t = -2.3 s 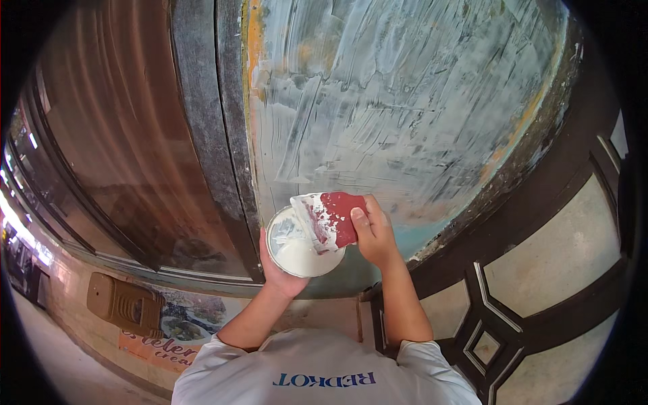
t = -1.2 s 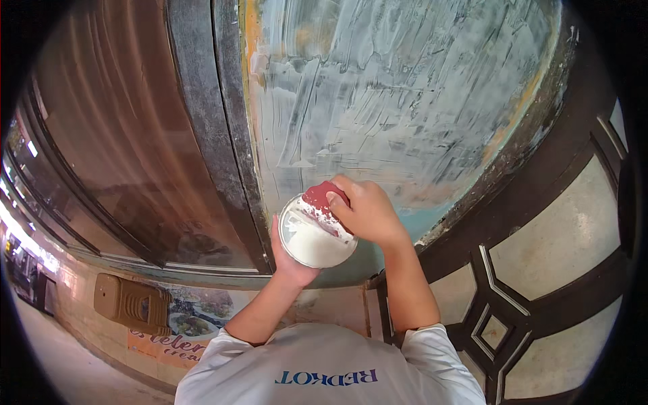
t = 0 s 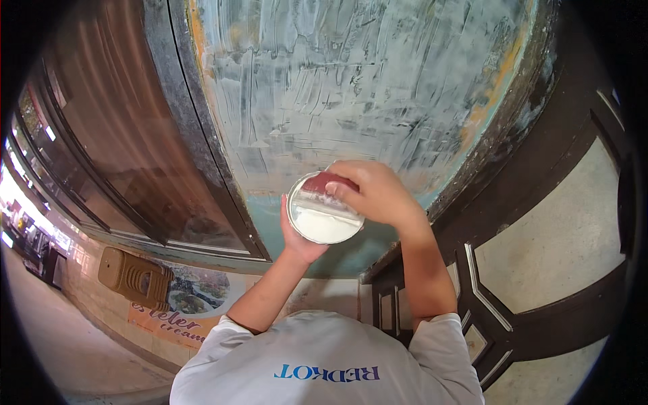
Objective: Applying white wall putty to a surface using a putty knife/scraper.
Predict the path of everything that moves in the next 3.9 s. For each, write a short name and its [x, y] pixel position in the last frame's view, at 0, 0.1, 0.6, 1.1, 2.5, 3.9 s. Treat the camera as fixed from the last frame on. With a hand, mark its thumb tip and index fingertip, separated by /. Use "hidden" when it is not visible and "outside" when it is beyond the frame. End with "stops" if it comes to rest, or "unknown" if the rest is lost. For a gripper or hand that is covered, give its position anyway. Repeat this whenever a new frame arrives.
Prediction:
round tub of white putty: [324, 211] [325, 210] [327, 214] [305, 213] [245, 173] [258, 183]
red putty scraper: [328, 195] [324, 201] [330, 217] [305, 209] outside hidden
left hand: [284, 192]/[319, 178] [285, 194]/[320, 178] [289, 205]/[321, 189] [264, 204]/[302, 187] [202, 170]/[232, 148] [216, 177]/[249, 158]
right hand: [332, 185]/[333, 176] [328, 199]/[326, 189] [340, 217]/[335, 209] [315, 211]/[313, 202] outside unknown

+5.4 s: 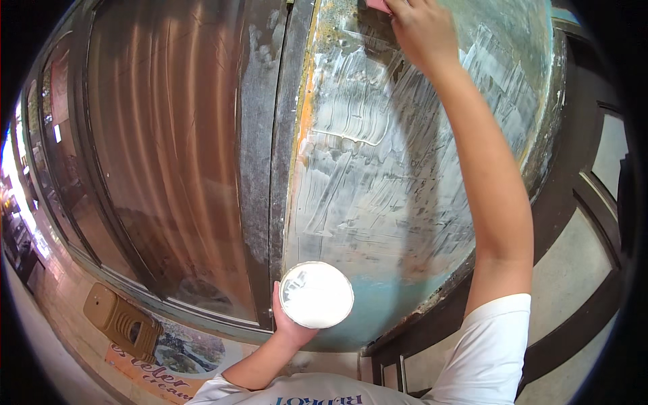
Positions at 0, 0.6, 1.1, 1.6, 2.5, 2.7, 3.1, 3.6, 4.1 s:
round tub of white putty: [316, 295] [311, 302] [307, 307] [306, 308] [314, 306] [314, 305] [328, 306] [344, 303] [336, 302]
red putty scraper: [382, 5] [376, 70] [355, 126] [345, 90] [392, 76] [374, 86] [443, 41] [442, 28] [326, 79]
left hand: [275, 283]/[310, 270] [270, 287]/[305, 276] [267, 293]/[303, 282] [266, 293]/[301, 282] [275, 290]/[309, 281] [276, 290]/[310, 280] [287, 292]/[320, 281] [304, 292]/[336, 277] [296, 294]/[327, 278]
right hand: [395, 19]/[385, 1] [378, 103]/[370, 89] [373, 117]/[369, 106] [357, 79]/[356, 68] [402, 72]/[401, 60] [392, 81]/[391, 66] [451, 38]/[447, 22] [457, 27]/[452, 17] [342, 87]/[333, 83]

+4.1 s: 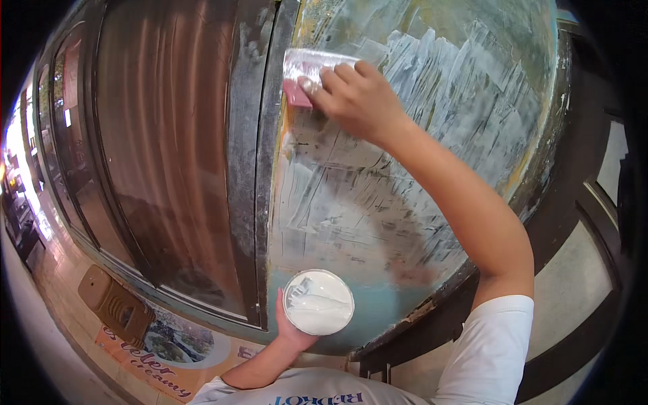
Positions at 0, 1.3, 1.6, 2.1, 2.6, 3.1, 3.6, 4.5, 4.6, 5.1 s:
round tub of white putty: [318, 302] [279, 299] [290, 310] [311, 314] [326, 310] [328, 311] [323, 308] [316, 305] [314, 304] [309, 303]
red putty scraper: [316, 75] [315, 241] [307, 289] [325, 294] [339, 292] [338, 297] [336, 289] [334, 269] [335, 269] [322, 276]
left hand: [278, 288]/[312, 277] [241, 280]/[277, 273] [255, 287]/[291, 283] [279, 293]/[313, 287] [292, 290]/[326, 282] [294, 294]/[327, 285] [288, 291]/[320, 280] [277, 288]/[316, 276] [274, 289]/[312, 276] [271, 291]/[303, 277]
right hand: [332, 83]/[323, 79] [324, 256]/[320, 243] [313, 290]/[317, 282] [330, 294]/[330, 281] [346, 293]/[346, 283] [348, 293]/[348, 284] [343, 290]/[341, 281] [349, 267]/[349, 255] [345, 268]/[345, 256] [331, 275]/[332, 269]

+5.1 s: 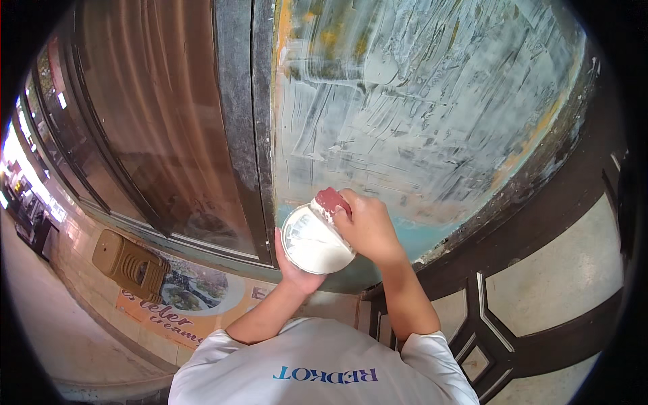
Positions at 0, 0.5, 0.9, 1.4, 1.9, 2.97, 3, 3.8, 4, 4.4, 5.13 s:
round tub of white putty: [318, 239] [321, 233] [310, 218] [294, 201] [280, 211] [273, 218] [273, 218] [274, 219] [266, 225] [268, 227] [278, 230]
red putty scraper: [331, 209] [330, 200] [338, 184] [336, 121] [314, 45] [349, 17] [347, 17] outside outside [329, 28] [339, 9]
left hand: [276, 228]/[311, 210] [277, 219]/[317, 202] [262, 204]/[307, 184] [243, 194]/[284, 171] [239, 204]/[276, 183] [233, 208]/[270, 192] [233, 208]/[271, 192] [233, 209]/[271, 194] [225, 215]/[263, 198] [228, 217]/[266, 199] [242, 218]/[279, 203]
right hand: [341, 207]/[342, 200] [345, 199]/[345, 189] [359, 183]/[361, 172] [358, 135]/[355, 117] [343, 71]/[321, 65] [386, 38]/[357, 35] [385, 36]/[355, 30] outside outside [340, 5]/outside [353, 33]/[344, 30]

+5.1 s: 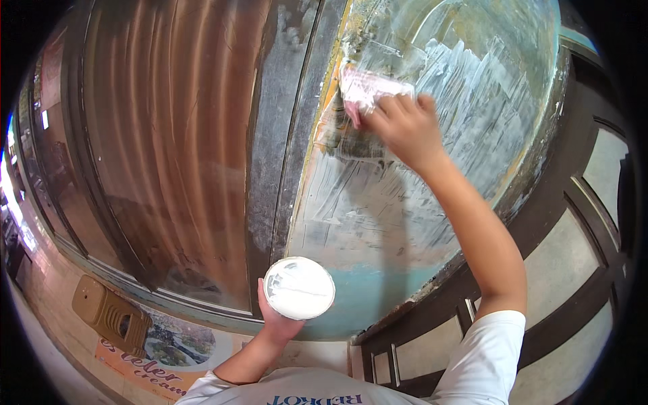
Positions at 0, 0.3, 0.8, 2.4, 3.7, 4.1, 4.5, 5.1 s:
round tub of white putty: [299, 288] [293, 287] [294, 291] [297, 295] [318, 295] [321, 295] [324, 295] [309, 291]
red putty scraper: [372, 94] [339, 142] [361, 106] [417, 6] [422, 73] [388, 109] [344, 143] [393, 5]
left hand: [262, 278]/[297, 263] [256, 284]/[285, 265] [255, 284]/[287, 267] [256, 288]/[287, 270] [280, 285]/[313, 272] unknown
right hand: [381, 117]/[374, 114] [367, 142]/[364, 138] [369, 125]/[359, 118] [423, 28]/[421, 15] [437, 100]/[426, 87] [409, 124]/[402, 121] [359, 154]/[354, 151] outside

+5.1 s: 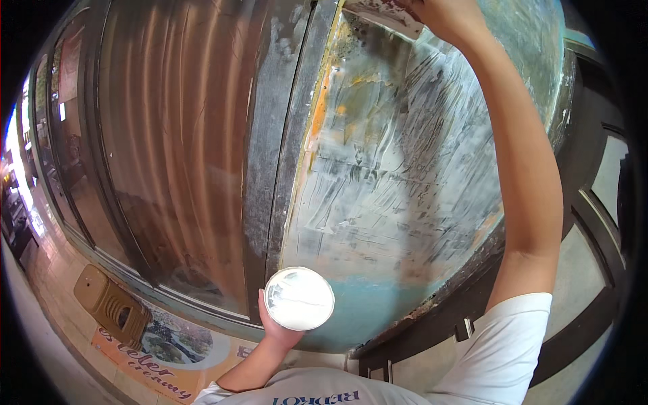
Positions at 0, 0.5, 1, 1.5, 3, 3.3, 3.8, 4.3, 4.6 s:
round tub of white putty: [299, 299] [302, 297] [310, 300] [312, 299] [311, 306] [306, 304] [297, 307] [297, 314] [298, 313]
red putty scraper: [385, 12] [346, 123] [368, 134] [404, 10] [371, 64] [366, 63] [351, 112] [353, 106] [386, 71]
left hand: [260, 290]/[292, 275] [263, 289]/[296, 274] [271, 291]/[303, 277] [273, 289]/[306, 275] [274, 292]/[309, 282] [271, 289]/[303, 282] [261, 291]/[295, 284] [261, 299]/[295, 290] [260, 297]/[294, 289]
right hand: [397, 3]/outside [369, 126]/[375, 117] [381, 126]/[397, 123] [424, 32]/[418, 24] [386, 90]/[383, 82] [381, 95]/[381, 93] [374, 142]/[367, 129] [382, 119]/[368, 105] [392, 107]/[380, 91]

